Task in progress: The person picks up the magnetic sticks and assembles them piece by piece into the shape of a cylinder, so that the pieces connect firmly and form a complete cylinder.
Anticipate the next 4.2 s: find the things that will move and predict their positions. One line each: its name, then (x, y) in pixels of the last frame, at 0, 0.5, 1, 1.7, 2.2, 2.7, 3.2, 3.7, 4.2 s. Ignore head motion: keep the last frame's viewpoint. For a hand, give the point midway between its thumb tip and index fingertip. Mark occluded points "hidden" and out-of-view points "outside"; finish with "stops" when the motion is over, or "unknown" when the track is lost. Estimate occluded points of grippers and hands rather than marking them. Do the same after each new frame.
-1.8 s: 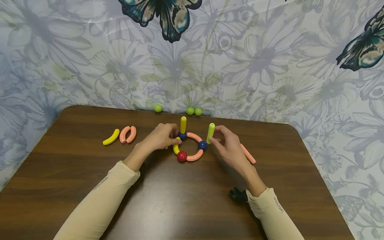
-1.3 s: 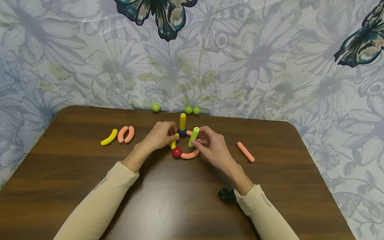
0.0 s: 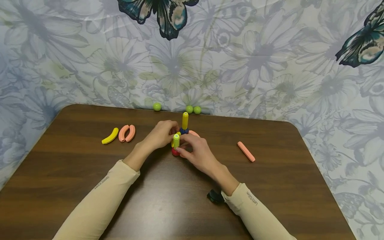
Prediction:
straight pink magnetic stick: (246, 151) (246, 151) (246, 150) (245, 149) (223, 132) (208, 127) (202, 136) stops
left hand: (173, 135) (172, 135) (172, 143) (176, 142) stops
right hand: (171, 147) (179, 140) (219, 133) (241, 152) (219, 135) (202, 130) (196, 138) (196, 141) (194, 143)

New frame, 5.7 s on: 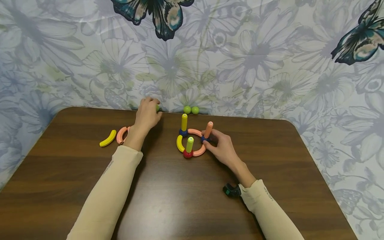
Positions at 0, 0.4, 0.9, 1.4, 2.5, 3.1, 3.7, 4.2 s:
ring-shaped magnetic stick assembly: (192, 141) (193, 142) (193, 142) (193, 142) (197, 141) (200, 141) (199, 144) (199, 144)
straight green magnetic stick: (190, 145) (192, 146) (195, 145) (195, 145) (195, 145) (205, 145) (205, 148) (206, 149)
green magnetic ball: (157, 108) (156, 110) (172, 105) (183, 111) (186, 111) (190, 113) (188, 118) (186, 119)
left hand: (156, 108) (153, 111) (169, 106) (182, 114) (175, 121) (182, 110) (181, 109) (178, 110)
right hand: (198, 137) (198, 137) (199, 135) (199, 135) (203, 134) stops

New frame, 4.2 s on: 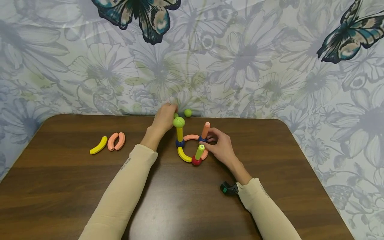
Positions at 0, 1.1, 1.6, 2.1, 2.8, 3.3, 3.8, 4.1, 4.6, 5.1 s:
straight green magnetic stick: (200, 152) (210, 148) stops
green magnetic ball: (179, 123) (182, 131) stops
green magnetic ball: (176, 115) (201, 110) (204, 114) stops
curved yellow magnetic stick: (100, 146) (100, 146) (100, 146) (100, 146) (100, 146) (100, 146) (101, 144) (100, 142) (103, 130) (144, 122)
left hand: (170, 113) (197, 110) (200, 113) (197, 109) (154, 109) (112, 128) (98, 142) (97, 142) (102, 129) (141, 118)

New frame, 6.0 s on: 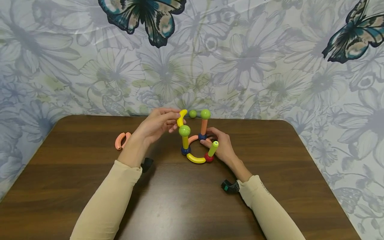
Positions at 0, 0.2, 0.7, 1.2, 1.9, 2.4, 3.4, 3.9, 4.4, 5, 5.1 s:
ring-shaped magnetic stick assembly: (199, 148) (199, 148) (198, 149) (198, 148) (205, 141) (207, 137) stops
straight green magnetic stick: (213, 149) (213, 149) (213, 149) (212, 150) (213, 145) (209, 140) stops
straight pink magnetic stick: (204, 127) (204, 127) (204, 127) (205, 127) (216, 124) (221, 123) stops
green magnetic ball: (184, 131) (184, 131) (184, 131) (187, 127) (196, 116) (201, 109) stops
green magnetic ball: (206, 114) (206, 114) (206, 114) (206, 115) (219, 112) (226, 111) stops
green magnetic ball: (193, 114) (193, 114) hidden hidden hidden (193, 115) (188, 119) (193, 107) (212, 128) stops
curved yellow magnetic stick: (181, 118) (187, 117) (192, 117) (193, 115) (207, 107) (214, 104) stops
left hand: (177, 114) (183, 114) (189, 113) (184, 113) (185, 114) (191, 116) (186, 120) (192, 109) (211, 130) (211, 128) (211, 126)
right hand: (197, 136) (196, 137) (196, 137) (197, 136) (207, 132) (212, 131) stops

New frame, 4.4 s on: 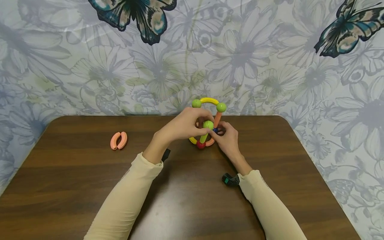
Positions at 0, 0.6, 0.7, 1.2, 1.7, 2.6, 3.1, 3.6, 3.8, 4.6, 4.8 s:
curved pink magnetic stick: (113, 140) (113, 140) (113, 140) (113, 140) (113, 140) (112, 139) (111, 131) (114, 127) (114, 121) (181, 117) (189, 118)
curved pink magnetic stick: (124, 141) (124, 141) (124, 141) (124, 141) (124, 141) (124, 141) (116, 137) (124, 139) stops
left hand: (207, 127) (207, 126) (206, 124) (178, 105) (126, 117) (107, 142) (109, 132) (113, 130) (115, 124) (179, 117) (186, 117)

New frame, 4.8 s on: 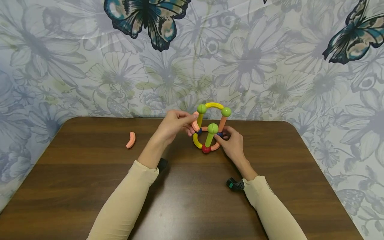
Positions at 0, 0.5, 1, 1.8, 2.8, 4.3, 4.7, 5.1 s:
ring-shaped magnetic stick assembly: (208, 137) (207, 137) (207, 137) (207, 137) (206, 138) (198, 139) stops
straight green magnetic stick: (209, 140) (209, 140) (209, 140) (209, 140) (204, 139) (190, 138) stops
straight pink magnetic stick: (222, 124) (222, 124) (222, 124) (222, 124) (220, 126) (213, 136) stops
green magnetic ball: (226, 112) (226, 112) (226, 112) (226, 112) (225, 113) (216, 124) stops
green magnetic ball: (213, 129) (213, 129) (213, 129) (213, 129) (206, 127) (190, 125) stops
curved pink magnetic stick: (195, 122) (199, 123) (200, 121) (201, 121) (197, 119) (189, 113) stops
left hand: (192, 120) (197, 119) (197, 118) (197, 118) (193, 116) (175, 115) (142, 126) (133, 144)
right hand: (212, 132) (212, 132) (212, 132) (211, 132) (210, 132) (204, 140) (206, 130) (195, 124)

